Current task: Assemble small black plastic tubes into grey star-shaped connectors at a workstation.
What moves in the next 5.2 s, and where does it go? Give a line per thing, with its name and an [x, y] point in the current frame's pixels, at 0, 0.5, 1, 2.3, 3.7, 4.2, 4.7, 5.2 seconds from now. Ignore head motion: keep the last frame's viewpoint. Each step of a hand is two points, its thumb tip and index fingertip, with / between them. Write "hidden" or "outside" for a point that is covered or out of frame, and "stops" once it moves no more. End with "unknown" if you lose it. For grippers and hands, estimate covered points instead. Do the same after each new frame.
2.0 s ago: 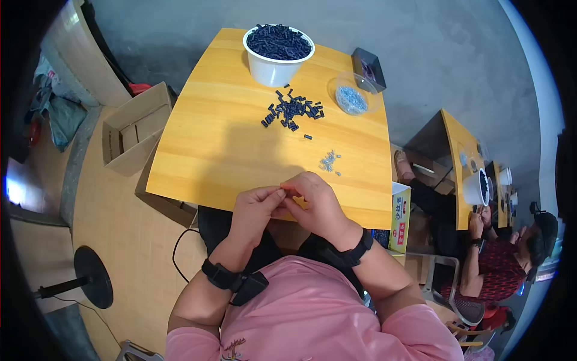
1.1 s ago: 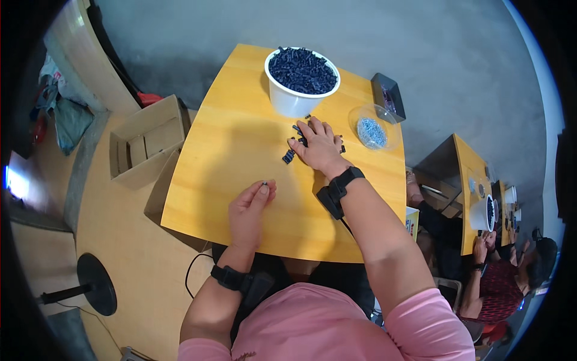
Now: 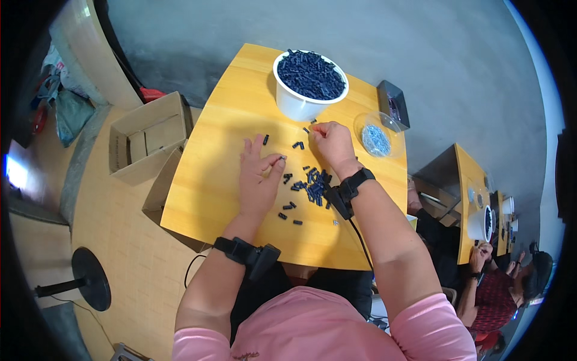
small black tube with grey connector: [283, 158] [291, 170] [299, 182] [292, 211] [333, 243] [332, 245] stops
small black plastic tube: [307, 131] [305, 134] hidden hidden [345, 256] [341, 258] [336, 257] [335, 261]
left hand: [279, 162]/[279, 155] [287, 163]/[283, 161] [295, 188]/[293, 184] [289, 217]/[291, 209] [332, 250]/[332, 240] [333, 252]/[333, 242] [329, 251]/[329, 243] [328, 252]/[328, 248]
right hand: [316, 132]/[315, 129] [313, 137]/[315, 138] [325, 189]/[325, 184] [329, 218]/[327, 213] [345, 240]/[347, 237] [342, 242]/[345, 239] [336, 243]/[337, 239] [334, 245]/[333, 241]

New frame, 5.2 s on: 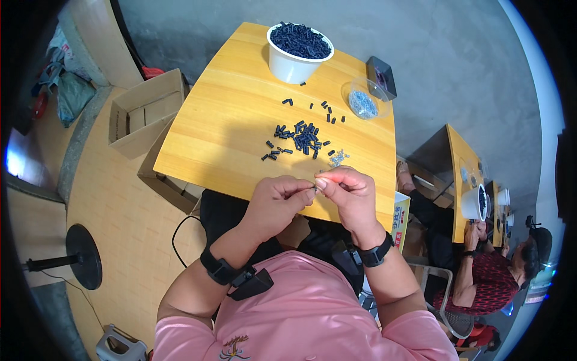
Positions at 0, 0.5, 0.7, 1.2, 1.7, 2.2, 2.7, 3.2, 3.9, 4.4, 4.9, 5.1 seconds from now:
small black tube with grey connector: [314, 188] [315, 184] [314, 182] [317, 185] [306, 190] [307, 205] hidden hidden hidden hidden hidden hidden
left hand: [312, 192]/[313, 191] [314, 187]/[319, 188] [315, 188]/[318, 188] [310, 187]/[320, 190] [305, 190]/[312, 194] [305, 206]/[309, 208] [302, 218]/[300, 223] [293, 220]/[294, 220] [154, 198]/[160, 199] [142, 171]/[145, 165] [267, 160]/[270, 156] [250, 152]/[253, 148]
right hand: [319, 184]/[318, 180] [319, 182]/[318, 177] [317, 183]/[317, 178] [312, 197]/[322, 176] [305, 206]/[309, 184] [307, 216]/[316, 211] [306, 224]/[314, 218] [300, 232]/[306, 226] [297, 223]/[303, 219] [287, 220]/[299, 218] [304, 221]/[308, 215] [329, 205]/[332, 201]

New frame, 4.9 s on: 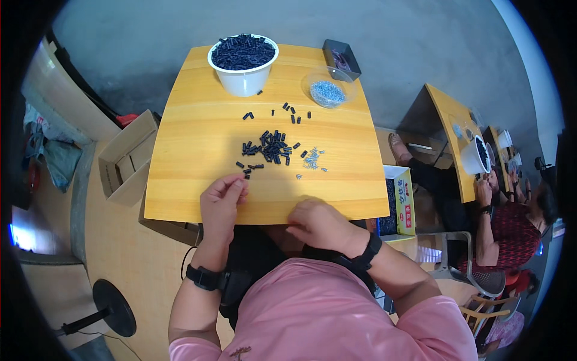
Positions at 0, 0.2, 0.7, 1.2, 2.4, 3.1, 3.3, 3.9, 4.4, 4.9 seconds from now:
small black plastic tube: [246, 175] [246, 175] [246, 175] [236, 179] [277, 199] [272, 205] [275, 204] [304, 157] [305, 153] [306, 148]
left hand: [239, 181]/[243, 176] [224, 178]/[226, 172] [217, 181]/[218, 174] [216, 181]/[219, 174] [269, 204]/[269, 194] [272, 210]/[272, 199] [272, 208]/[274, 198] [269, 187]/[268, 183] stops
right hand: [293, 229]/[295, 222] [314, 207]/[316, 201] [273, 190]/[272, 187] [242, 180]/[241, 177] [286, 198]/[286, 192] [278, 207]/[279, 202] [280, 207]/[281, 202] [312, 155]/[309, 155] [308, 155]/[304, 155] [306, 153]/[308, 148]

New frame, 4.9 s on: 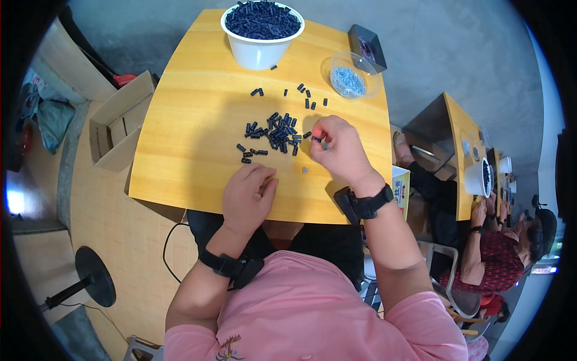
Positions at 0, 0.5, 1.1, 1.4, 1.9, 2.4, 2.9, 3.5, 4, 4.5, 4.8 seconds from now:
small black plastic tube: [318, 140] [296, 177] [293, 195] [294, 202] [292, 201] [295, 201] [295, 202] [295, 201] [295, 206] [287, 199] [272, 186]
left hand: [272, 180]/[270, 173] [280, 188]/[280, 178] [288, 201]/[289, 193] [289, 202]/[291, 196] [282, 192]/[288, 196] [294, 207]/[294, 201] [287, 202]/[291, 199] [285, 201]/[291, 198] [292, 206]/[294, 203] [283, 199]/[287, 196] [270, 190]/[273, 186]
right hand: [318, 145]/[320, 140] [298, 180]/[296, 173] [302, 197]/[298, 188] [303, 211]/[300, 200] [299, 211]/[298, 198] [303, 209]/[296, 197] [301, 205]/[297, 195] [302, 206]/[300, 200] [298, 216]/[297, 203] [294, 208]/[294, 193] [333, 185]/[334, 177]

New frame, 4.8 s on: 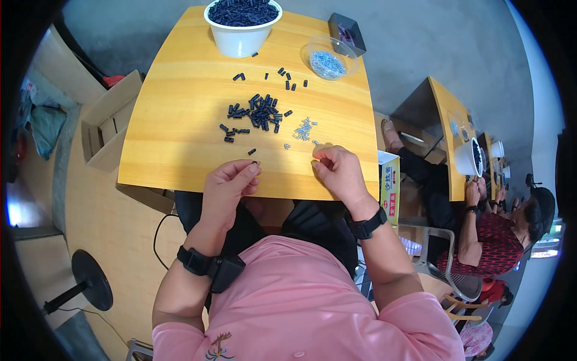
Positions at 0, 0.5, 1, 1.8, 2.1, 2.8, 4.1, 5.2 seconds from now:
small black plastic tube: [254, 163] [256, 165] [257, 165] [258, 167] [259, 167] [259, 165] [280, 176] [262, 181]
left hand: [253, 167]/[256, 164] [253, 167]/[257, 166] [255, 168]/[258, 167] [257, 170]/[260, 167] [257, 170]/[260, 167] [257, 170]/[260, 167] [280, 182]/[280, 173] [261, 182]/[265, 179]
right hand: [317, 163]/[318, 155] [303, 141]/[304, 139] [304, 140]/[303, 139] [299, 132]/[296, 130] [291, 128]/[289, 128] [291, 130]/[290, 130] [288, 172]/[284, 166] [268, 192]/[265, 179]

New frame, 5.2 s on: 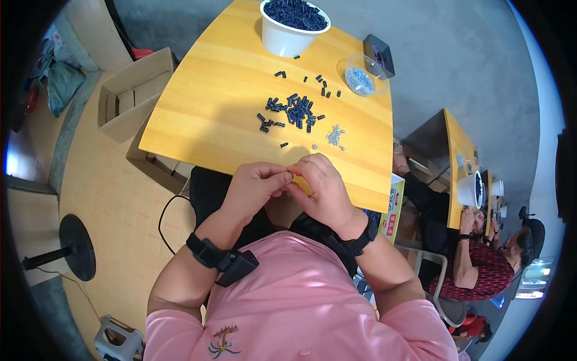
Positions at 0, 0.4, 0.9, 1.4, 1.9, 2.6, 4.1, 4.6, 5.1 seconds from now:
small black plastic tube: [290, 173] [278, 166] [274, 159] [274, 160] [275, 160] [308, 167] [303, 166] [299, 167] [301, 174]
small black plastic tube: [284, 144] [284, 144] [284, 147] [287, 148] [289, 146] [313, 163] [306, 164] [300, 162] [301, 171]
left hand: [290, 174]/[292, 173] [277, 167]/[281, 167] [269, 161]/[274, 160] [271, 162]/[274, 161] [272, 164]/[276, 161] [306, 171]/[309, 169] [303, 173]/[302, 167] [297, 167]/[303, 169] [296, 172]/[303, 177]
right hand: [294, 185]/[296, 172] [296, 173]/[294, 159] [290, 150]/[289, 147] [296, 151]/[289, 145] [293, 147]/[292, 142] [317, 165]/[313, 157] [310, 165]/[309, 158] [300, 182]/[301, 158] [300, 185]/[301, 168]

